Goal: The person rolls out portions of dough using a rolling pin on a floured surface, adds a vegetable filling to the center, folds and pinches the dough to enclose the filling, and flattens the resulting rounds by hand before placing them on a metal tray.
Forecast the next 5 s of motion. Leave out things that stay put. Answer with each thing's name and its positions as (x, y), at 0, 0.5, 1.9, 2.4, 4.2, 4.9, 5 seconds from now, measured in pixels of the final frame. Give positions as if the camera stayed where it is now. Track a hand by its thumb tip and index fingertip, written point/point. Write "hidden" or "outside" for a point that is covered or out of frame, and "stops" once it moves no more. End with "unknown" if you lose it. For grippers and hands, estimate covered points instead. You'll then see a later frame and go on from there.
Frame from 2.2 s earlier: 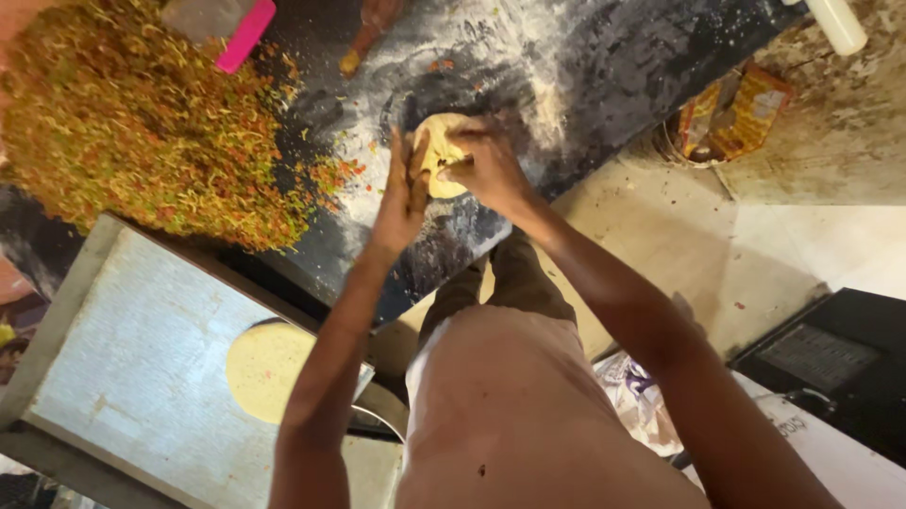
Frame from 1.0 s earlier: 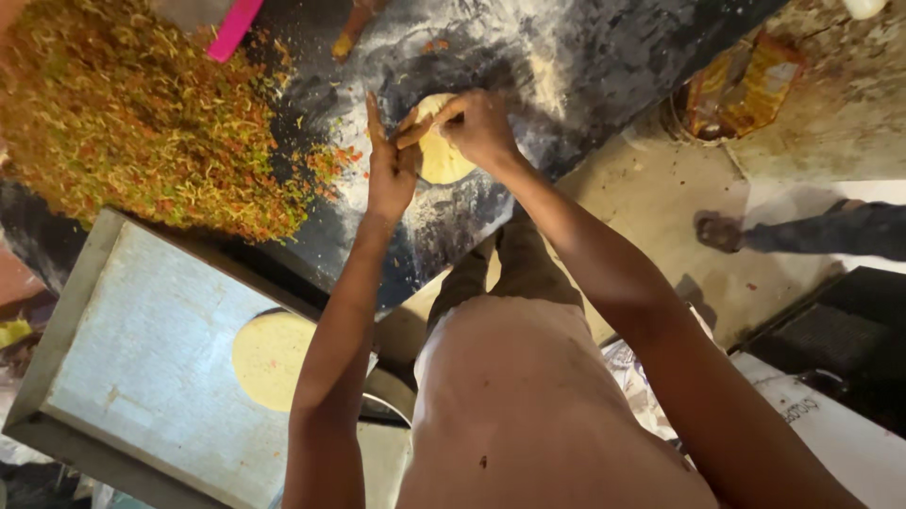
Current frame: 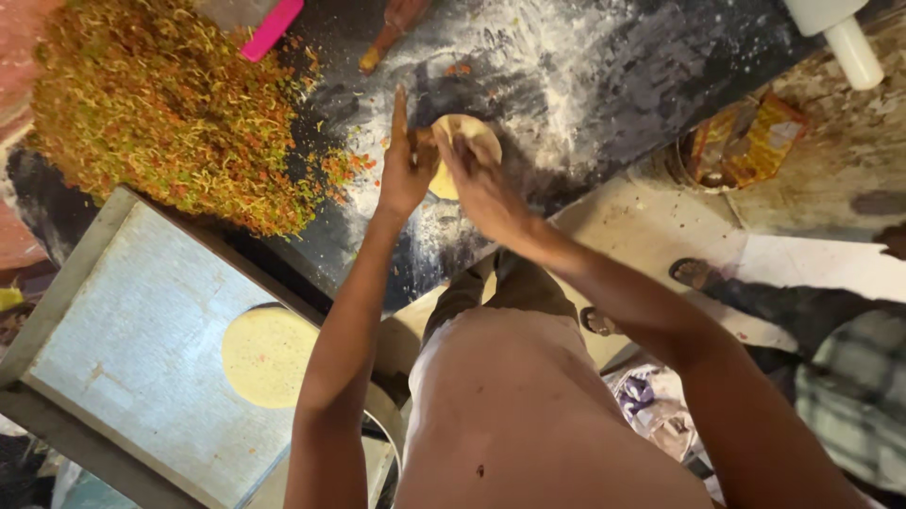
stuffed dough round: (463, 156) (444, 163) (190, 325) (247, 315) (354, 228) (404, 161) (430, 136)
left hand: (429, 147)/(396, 90) (412, 175)/(376, 137) (171, 352)/(177, 309) (216, 337)/(225, 290) (311, 250)/(326, 203) (326, 164)/(379, 125) (356, 141)/(414, 111)
right hand: (470, 171)/(443, 126) (439, 150)/(452, 128) (256, 179)/(272, 190) (405, 111)/(431, 66) unknown

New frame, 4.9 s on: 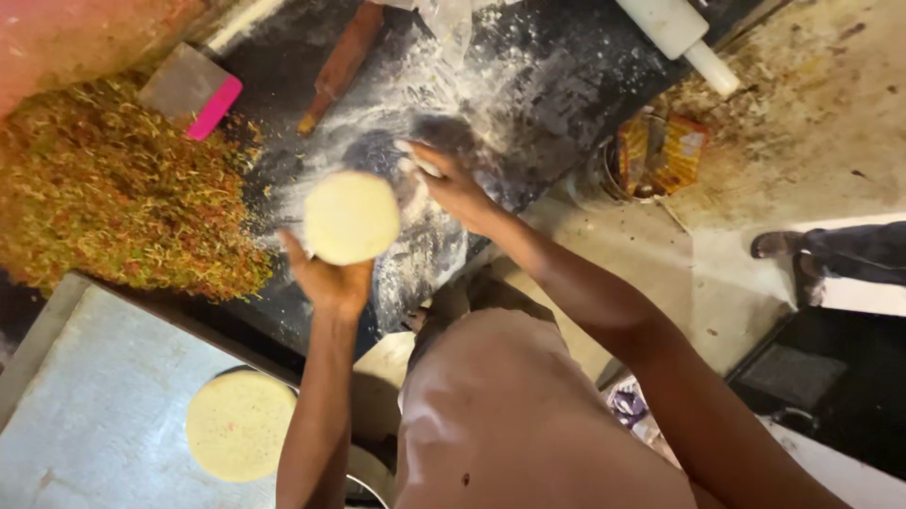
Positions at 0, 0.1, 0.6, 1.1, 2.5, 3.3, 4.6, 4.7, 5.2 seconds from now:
stuffed dough round: (351, 218) (374, 193) (394, 178) (382, 191) (358, 207) (361, 196) (375, 192) (377, 185) (355, 183)
left hand: (274, 229)/(323, 189) (303, 205)/(356, 173) (297, 218)/(339, 187) (314, 236)/(340, 209) (335, 285)/(334, 248) (319, 261)/(323, 224) (320, 251)/(343, 223) (307, 237)/(334, 212) (264, 235)/(308, 200)
right hand: (415, 173)/(405, 142) (396, 176)/(384, 141) (363, 127)/(361, 62) (383, 175)/(374, 150) (311, 178)/(292, 143) (369, 174)/(348, 143) (333, 152)/(330, 106) (363, 155)/(364, 127) (317, 153)/(306, 97)

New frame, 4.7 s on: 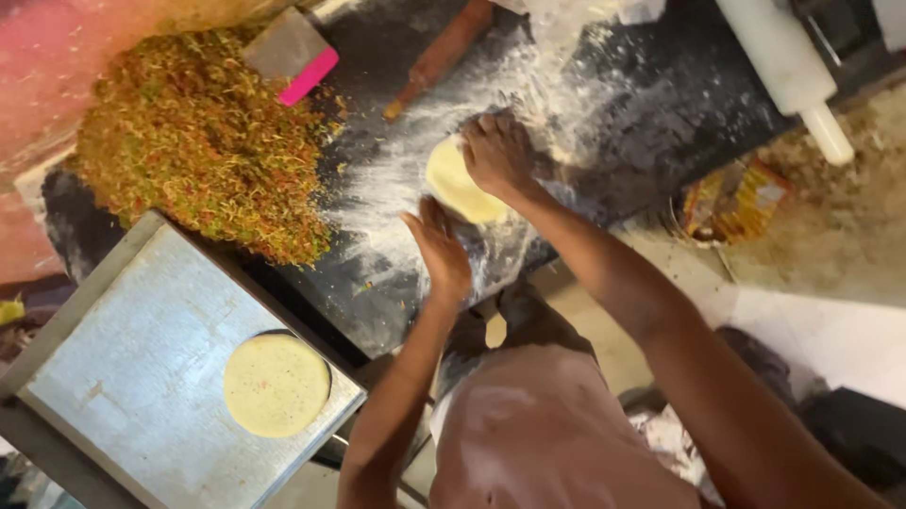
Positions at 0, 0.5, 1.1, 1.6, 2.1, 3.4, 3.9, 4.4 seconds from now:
stuffed dough round: (470, 180) (459, 176) (458, 189) (456, 203) (445, 204) (445, 221) (436, 209) (429, 218)
left hand: (402, 222)/(424, 199) (364, 212)/(403, 183) (372, 232)/(395, 192) (382, 273)/(410, 227) (360, 255)/(387, 216) (350, 265)/(383, 227) (466, 278)/(437, 256) (460, 270)/(431, 242)
right hand: (464, 148)/(469, 120) (428, 141)/(431, 85) (456, 149)/(454, 110) (402, 172)/(399, 118) (444, 165)/(444, 124) (441, 174)/(440, 119) (402, 216)/(377, 182) (379, 188)/(362, 132)

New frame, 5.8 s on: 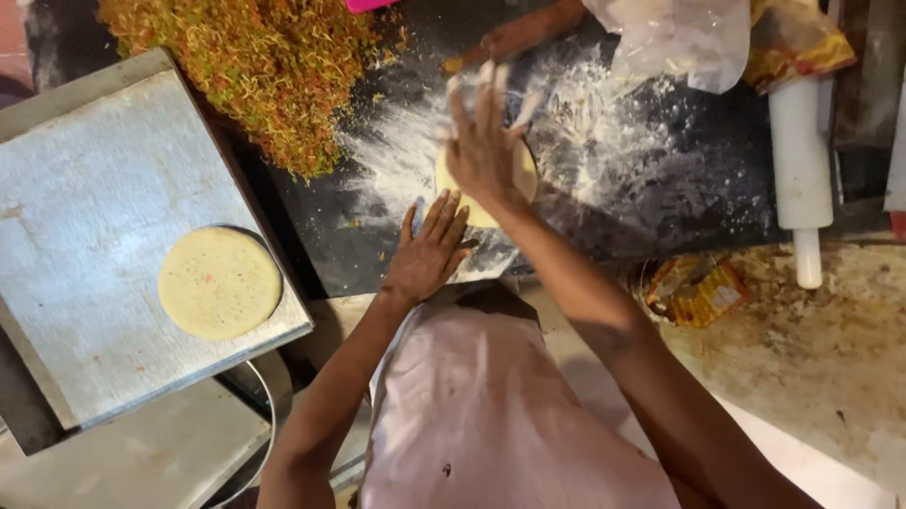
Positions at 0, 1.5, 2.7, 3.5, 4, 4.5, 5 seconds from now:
stuffed dough round: (486, 180) (468, 187) (477, 193) (491, 194) (484, 189) (486, 191) (484, 182)
left hand: (467, 252)/(462, 209) (440, 218)/(451, 218) (474, 254)/(457, 232) (501, 268)/(487, 232) (491, 285)/(477, 253) (455, 309)/(444, 289) (429, 300)/(431, 295)
right hand: (446, 138)/(458, 89) (441, 123)/(437, 74) (413, 149)/(408, 103) (430, 171)/(424, 129) (461, 168)/(462, 119) (421, 149)/(417, 102) (493, 144)/(495, 117)

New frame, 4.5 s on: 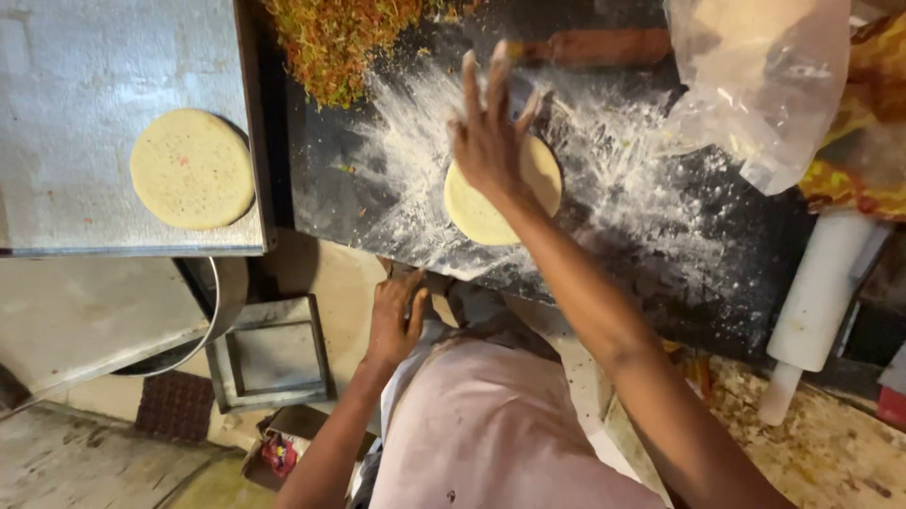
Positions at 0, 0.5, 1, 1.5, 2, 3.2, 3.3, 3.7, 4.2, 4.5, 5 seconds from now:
stuffed dough round: (503, 188) (504, 179) (456, 218) (339, 235) (92, 168) (74, 198) (90, 192) stops
left hand: (423, 290)/(420, 267) (403, 271)/(406, 267) (397, 251)/(383, 233) (260, 281)/(259, 255) outside (116, 287)/(69, 224) (147, 287)/(114, 216) (386, 231)/(397, 199) (517, 246)/(520, 220) (500, 254)/(503, 232) (369, 262)/(366, 245)
right hand: (452, 120)/(467, 71) (525, 144)/(538, 119) (465, 208)/(456, 194) (277, 228)/(268, 216) outside (210, 167)/(206, 144) (297, 169)/(312, 141) (437, 250)/(443, 215) (581, 260)/(625, 225) (631, 193)/(671, 165) (596, 147)/(591, 139)

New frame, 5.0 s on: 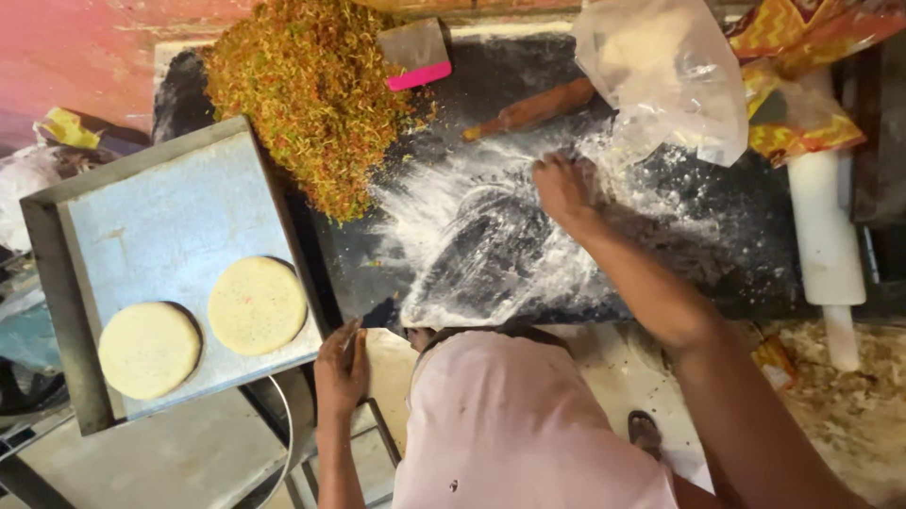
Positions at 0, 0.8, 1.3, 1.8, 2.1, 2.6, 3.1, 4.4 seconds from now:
wooden rolling pin: (544, 107) (544, 107) (544, 107) (544, 107) (544, 107) (543, 157) (435, 248) (505, 274)
small dough ball: hidden hidden hidden hidden (631, 227) (652, 204) (522, 256) (528, 240)
left hand: (363, 331)/(359, 318) (434, 273)/(442, 263) (495, 289)/(493, 247) (506, 267)/(503, 224) (517, 188)/(518, 146) (526, 195)/(513, 172) (430, 288)/(407, 262) (490, 286)/(483, 255)
right hand: (545, 180)/(539, 175) (757, 169)/(775, 148) unknown

